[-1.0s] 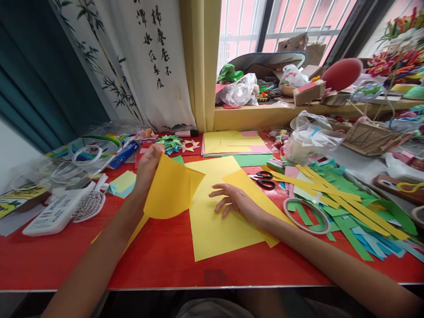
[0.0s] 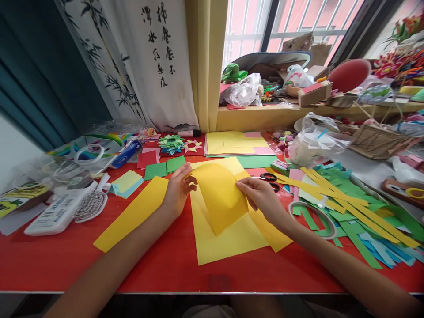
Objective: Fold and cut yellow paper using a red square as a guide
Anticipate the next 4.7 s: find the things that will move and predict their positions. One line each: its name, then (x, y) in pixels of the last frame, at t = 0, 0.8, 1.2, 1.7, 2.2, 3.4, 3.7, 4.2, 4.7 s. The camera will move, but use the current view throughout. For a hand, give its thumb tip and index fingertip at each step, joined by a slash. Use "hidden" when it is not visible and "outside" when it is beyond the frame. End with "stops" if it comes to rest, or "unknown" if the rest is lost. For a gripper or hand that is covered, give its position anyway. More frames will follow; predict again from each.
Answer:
yellow paper sheets: (221, 194) (226, 240) (237, 252) (203, 248) (226, 230) (236, 256) (225, 266) stops
single yellow paper sheet: (270, 225) (270, 225) (270, 225) (270, 225) (270, 225) (256, 231) (228, 234) (245, 260) (239, 251)
left hand: (192, 168)/(192, 165) (217, 189)/(213, 195) (225, 197)/(212, 202) (208, 177)/(217, 186) (223, 194)/(222, 181) (218, 190)/(217, 186) (212, 180)/(221, 186) (210, 218)/(209, 206) (213, 198)/(210, 197)
right hand: (239, 183)/(238, 191) (225, 199)/(228, 175) (226, 203)/(221, 180) (236, 199)/(231, 193) (243, 185)/(237, 183) (236, 186)/(227, 183) (244, 177)/(228, 178) (234, 194)/(231, 191) (227, 205)/(228, 207)

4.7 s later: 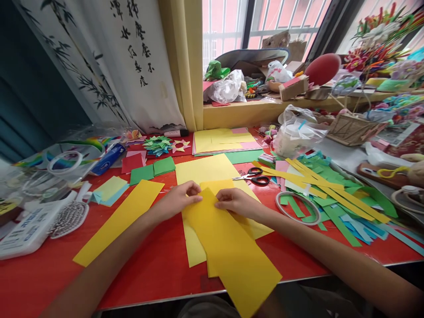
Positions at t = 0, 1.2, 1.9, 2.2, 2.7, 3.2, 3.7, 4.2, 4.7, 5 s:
yellow paper sheets: (213, 265) (229, 233) (224, 220) (219, 212) (220, 193) (221, 194) (221, 201) (218, 209) (220, 210) (216, 212)
single yellow paper sheet: (231, 247) (230, 229) hidden hidden hidden hidden hidden hidden hidden hidden
left hand: (201, 197)/(199, 196) (202, 197)/(204, 182) (201, 184)/(200, 185) (195, 178)/(191, 183) (201, 182)/(198, 185) (202, 184)/(200, 188) (200, 181)/(198, 183) (190, 175)/(188, 161) (188, 174)/(189, 164) (185, 173)/(184, 164)
right hand: (215, 203)/(217, 204) (224, 191)/(227, 190) (225, 182)/(226, 176) (223, 186)/(219, 188) (231, 175)/(225, 177) (232, 172)/(224, 175) (226, 180)/(219, 178) (221, 185)/(219, 187) stops

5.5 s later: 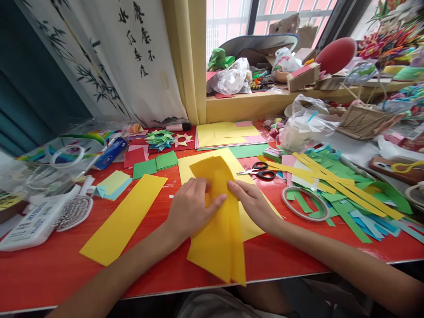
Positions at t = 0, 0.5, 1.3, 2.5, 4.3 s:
yellow paper sheets: (219, 225) (227, 220) (218, 198) (219, 196) (221, 201)
left hand: (220, 194)/(209, 192) (190, 164)/(191, 169) (202, 178)/(200, 173) (203, 179)/(201, 183) (201, 178)/(197, 166)
right hand: (230, 182)/(231, 198) (228, 181)/(221, 181) (230, 176)/(220, 171) (234, 170)/(232, 164) (383, 114)/(370, 111)

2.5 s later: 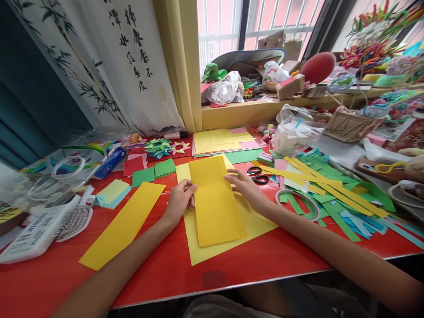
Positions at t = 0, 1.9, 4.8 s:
left hand: (199, 185)/(198, 189) (197, 184)/(194, 173) unknown
right hand: (228, 176)/(226, 170) (351, 123)/(340, 121) (233, 175)/(232, 175)

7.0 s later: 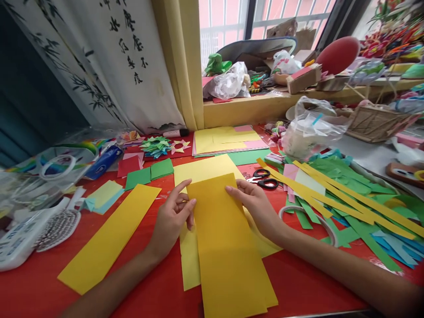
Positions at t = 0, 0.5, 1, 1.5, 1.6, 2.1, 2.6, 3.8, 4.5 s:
yellow paper sheets: (227, 247) (229, 245) (229, 244) (223, 216) (227, 208) (216, 193) (219, 189) (220, 180) (229, 201)
left hand: (195, 199)/(190, 179) (191, 200)/(189, 189) (193, 203)/(192, 201) (199, 203)/(195, 196) (205, 210)/(204, 215) (203, 207)/(202, 205) (204, 208)/(204, 203) (207, 215)/(207, 212) (209, 217)/(209, 219)
right hand: (230, 187)/(226, 193) (229, 190)/(224, 194) (228, 190)/(224, 192) (227, 188)/(219, 187) (231, 184)/(223, 181) (229, 186)/(221, 183) (231, 185)/(223, 181) (234, 182)/(228, 174) (237, 178)/(229, 170)

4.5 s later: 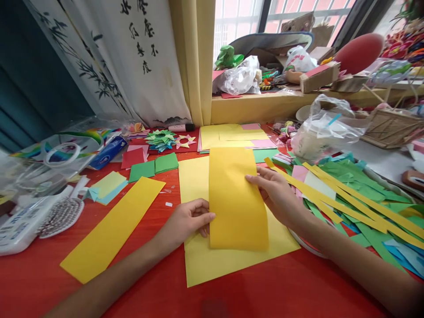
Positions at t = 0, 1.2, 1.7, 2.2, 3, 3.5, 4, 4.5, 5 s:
yellow paper sheets: (237, 199) (228, 230) (226, 207) (211, 189) (172, 150) (157, 143) (160, 142) (159, 141) (155, 138)
black and red scissors: (268, 178) (268, 178) hidden hidden (248, 167) (239, 197) (242, 198) (240, 200) (238, 200)
left hand: (216, 214)/(216, 217) (203, 195)/(204, 198) (212, 205)/(212, 204) (200, 193)/(200, 189) (168, 167)/(168, 163) (154, 162)/(155, 157) (160, 168)/(160, 160) (160, 168)/(159, 159) (157, 167)/(157, 158)
right hand: (247, 176)/(239, 168) (235, 189)/(227, 187) (250, 170)/(237, 174) unknown

